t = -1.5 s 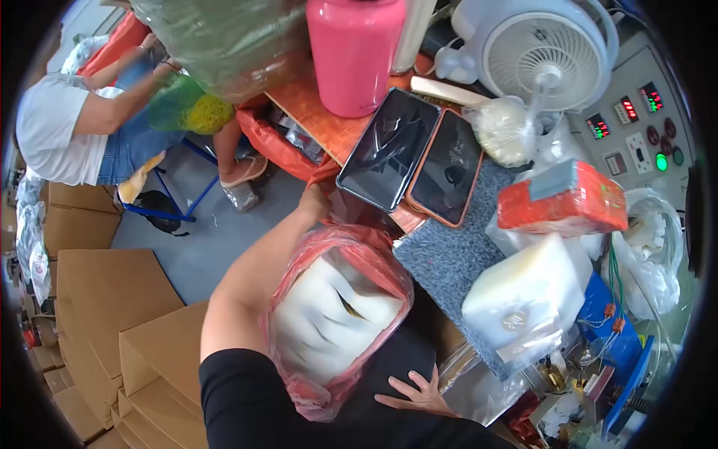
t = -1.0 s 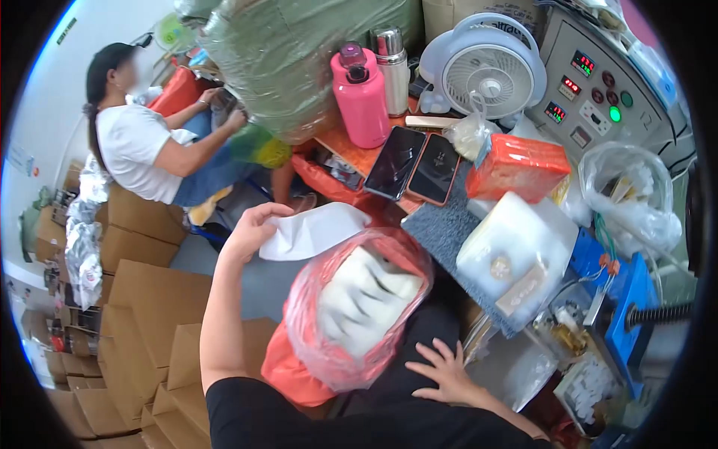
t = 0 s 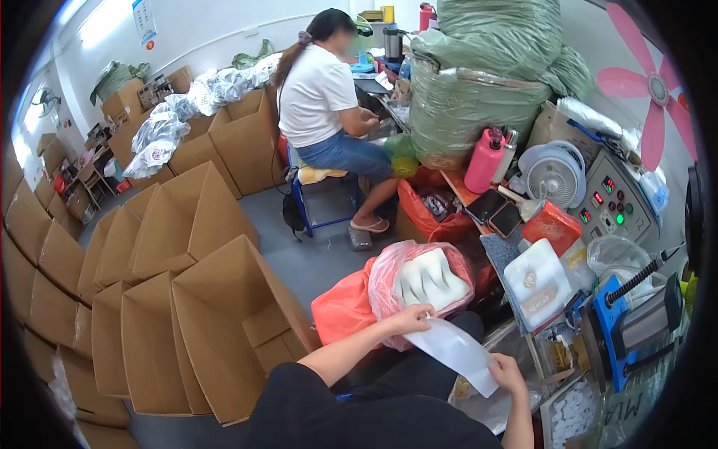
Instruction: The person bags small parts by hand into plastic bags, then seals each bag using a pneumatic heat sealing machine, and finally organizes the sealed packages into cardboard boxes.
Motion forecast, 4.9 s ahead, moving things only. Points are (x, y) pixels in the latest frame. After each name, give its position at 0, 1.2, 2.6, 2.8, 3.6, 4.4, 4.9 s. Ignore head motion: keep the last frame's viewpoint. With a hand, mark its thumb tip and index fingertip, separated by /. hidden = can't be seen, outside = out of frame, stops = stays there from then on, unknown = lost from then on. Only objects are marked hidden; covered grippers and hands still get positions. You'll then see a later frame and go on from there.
white paper sheet: (452, 349) (454, 358) (458, 372) (457, 372) (461, 364) stops
left hand: (428, 328)/(432, 323) (434, 326)/(434, 323) (450, 349)/(449, 344) (448, 349)/(447, 344) (441, 344)/(448, 342) (424, 338)/(430, 335) (426, 341)/(431, 342)
right hand: (490, 365)/(487, 361) (482, 390)/(480, 375) (468, 376)/(470, 380) (470, 381)/(469, 382) (485, 382)/(484, 370) (481, 374)/(481, 371) (489, 376)/(485, 376)

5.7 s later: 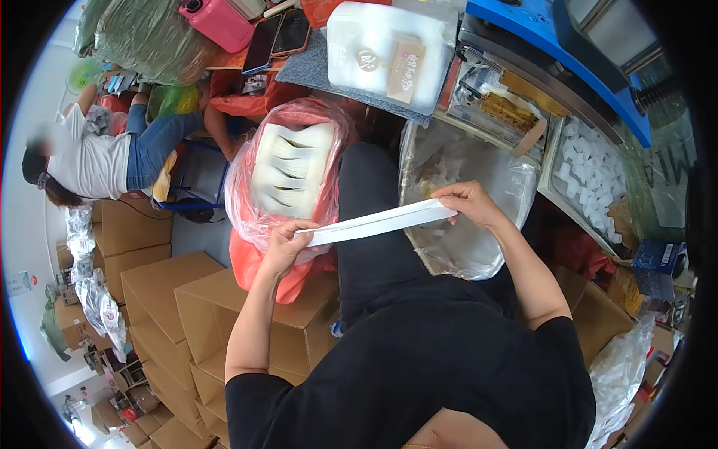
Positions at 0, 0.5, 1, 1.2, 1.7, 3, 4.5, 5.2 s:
white paper sheet: (376, 222) (379, 227) (386, 235) (390, 239) (368, 238) (368, 246) (372, 247) (375, 239)
left hand: (311, 231)/(317, 226) (320, 239)/(323, 213) (387, 228)/(383, 225) (389, 231)/(385, 226) (342, 235)/(345, 230) (335, 239)/(333, 239) (328, 252)/(330, 248) (330, 249)/(330, 248)
right hand: (441, 200)/(432, 195) (437, 206)/(429, 204) (434, 215)/(430, 204) (405, 224)/(404, 222) (401, 228)/(402, 226) (394, 238)/(401, 235) (421, 229)/(419, 231) (435, 229)/(428, 224)

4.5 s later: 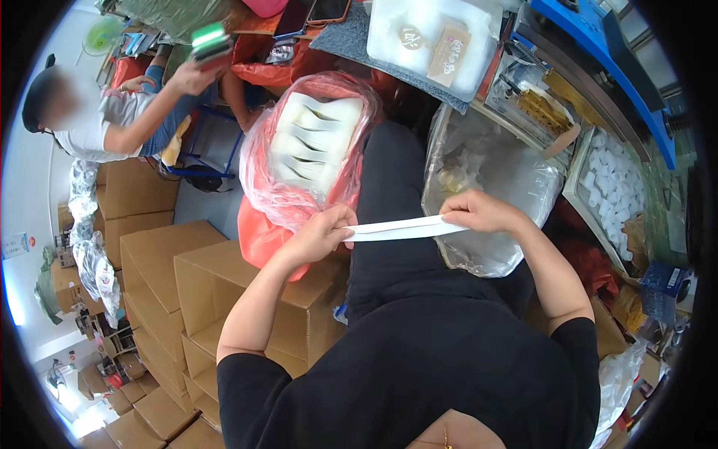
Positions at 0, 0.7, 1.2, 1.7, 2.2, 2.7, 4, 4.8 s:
white paper sheet: (395, 229) (398, 222) (402, 218) (402, 226) (392, 221) (397, 220) (419, 263) (419, 250)
left hand: (347, 229)/(350, 226) (348, 226)/(349, 226) (345, 225)/(356, 219) (371, 228)/(369, 219) (375, 221)/(375, 218) (364, 229)/(372, 221) (389, 267)/(380, 272) (370, 245)/(370, 238)
right hand: (448, 216)/(444, 218) (459, 218)/(453, 213) (461, 212)/(450, 204) (451, 219)/(448, 219) (444, 216)/(447, 213) (452, 220)/(435, 208) (455, 254)/(457, 258) (467, 251)/(470, 262)

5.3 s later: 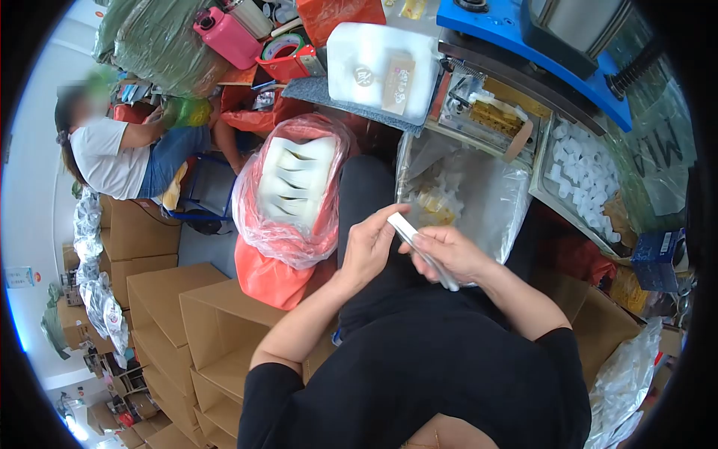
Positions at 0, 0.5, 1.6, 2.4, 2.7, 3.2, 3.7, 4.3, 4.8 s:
white paper sheet: (421, 248) (416, 252) (391, 224) (386, 209) (412, 199) (378, 220) (322, 185) (338, 122) (336, 108)
left hand: (395, 221)/(403, 207) (397, 203)/(416, 199) (359, 177)/(374, 181) (382, 186)/(392, 200) (411, 205)/(414, 226) (370, 224)/(369, 233) (331, 182)/(338, 179) (340, 120)/(332, 123) (344, 107)/(331, 112)
right hand: (415, 238)/(410, 258) (403, 227)/(406, 250) (401, 239)/(401, 250) (409, 235)/(408, 227) (416, 198)/(418, 206) (394, 203)/(397, 215) (364, 168)/(362, 174) (371, 106)/(377, 102) (369, 114)/(369, 110)

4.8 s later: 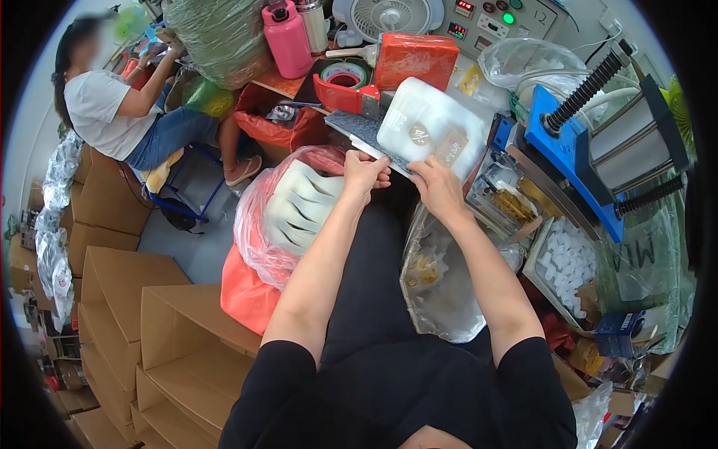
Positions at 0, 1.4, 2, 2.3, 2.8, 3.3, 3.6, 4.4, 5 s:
white paper sheet: (381, 157) (364, 146) (362, 144) hidden hidden hidden hidden hidden hidden
red tape dispenser with green roll: (344, 88) (344, 88) (344, 88) (344, 88) (341, 76) (383, 238) (400, 281) (403, 313) (404, 315)
left hand: (386, 158)/(371, 157) (377, 151)/(370, 154) (379, 153)/(372, 156) (347, 128)/(340, 121) (331, 95)/(332, 86) (374, 273)/(376, 250) (360, 294)/(350, 248) (376, 292)/(384, 293) (386, 286)/(387, 286)
right hand: (415, 176)/(415, 171) (418, 187)/(416, 174) (420, 185)/(411, 171) (419, 187)/(414, 169) (428, 196)/(426, 178) (395, 284)/(405, 251) (403, 319)/(406, 302) (414, 346)/(410, 327) (416, 347)/(413, 330)

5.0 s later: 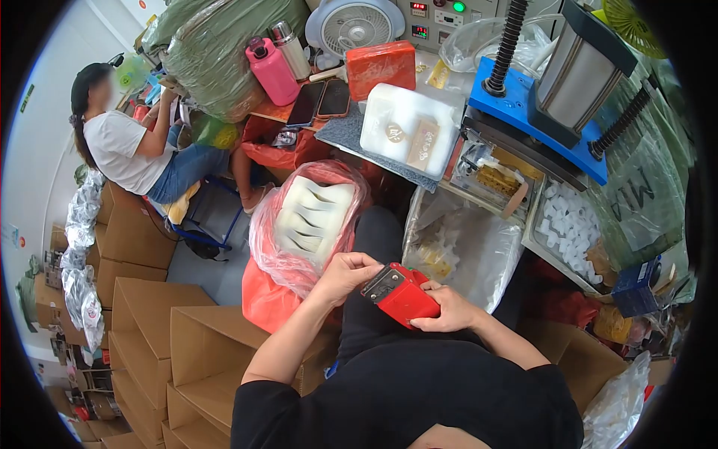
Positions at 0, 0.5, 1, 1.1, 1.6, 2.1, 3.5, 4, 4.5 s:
red tape dispenser with green roll: (402, 295) (430, 293) (423, 274) (418, 272) (415, 287) (418, 286) (311, 209) stops
strip of clear tape: hidden (343, 261) (345, 249) (338, 245) (322, 257) (320, 256) (283, 214) (292, 220) (291, 204)
left hand: (378, 267)/(381, 268) (299, 234)/(301, 239) (297, 241)/(298, 245) (286, 237)/(288, 240) (263, 226)/(266, 231) (256, 222)/(259, 227) (283, 170)/(269, 163) (291, 144)/(274, 127) (280, 150)/(264, 132)
right hand: (415, 325)/(412, 309) (441, 315)/(445, 306) (424, 291)/(432, 284) (420, 290)/(428, 282) (422, 307)/(430, 301) (423, 304)/(430, 295) (320, 209)/(280, 209) (299, 283)/(306, 240) (300, 249)/(303, 248)

